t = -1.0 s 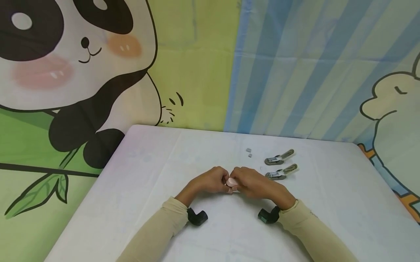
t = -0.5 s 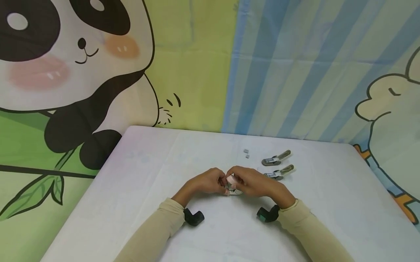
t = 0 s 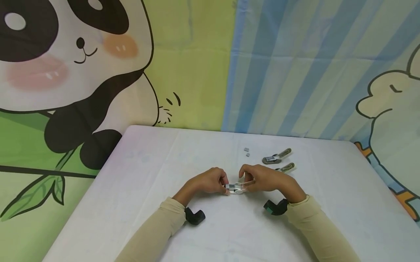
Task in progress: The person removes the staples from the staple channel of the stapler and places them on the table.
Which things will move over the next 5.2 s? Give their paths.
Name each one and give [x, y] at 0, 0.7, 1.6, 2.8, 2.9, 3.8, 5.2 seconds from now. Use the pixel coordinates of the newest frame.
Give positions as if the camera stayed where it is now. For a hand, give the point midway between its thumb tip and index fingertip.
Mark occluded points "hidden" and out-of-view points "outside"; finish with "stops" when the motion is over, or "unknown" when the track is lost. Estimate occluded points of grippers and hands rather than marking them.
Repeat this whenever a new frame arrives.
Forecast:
pink stapler: [237, 188] [232, 187] [228, 188] [239, 187] stops
small strip of staples: hidden hidden hidden [239, 170] [241, 168] hidden [243, 161]
right hand: [240, 184] [232, 189] [228, 190] [239, 173] [241, 170] [241, 161] [241, 171]

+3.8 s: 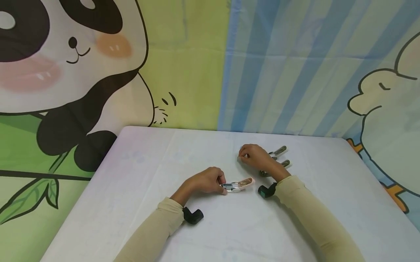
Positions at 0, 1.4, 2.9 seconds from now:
pink stapler: [238, 186] [238, 185] [269, 189]
left hand: [223, 191] [224, 190] [257, 195]
right hand: [238, 160] [238, 169] [276, 187]

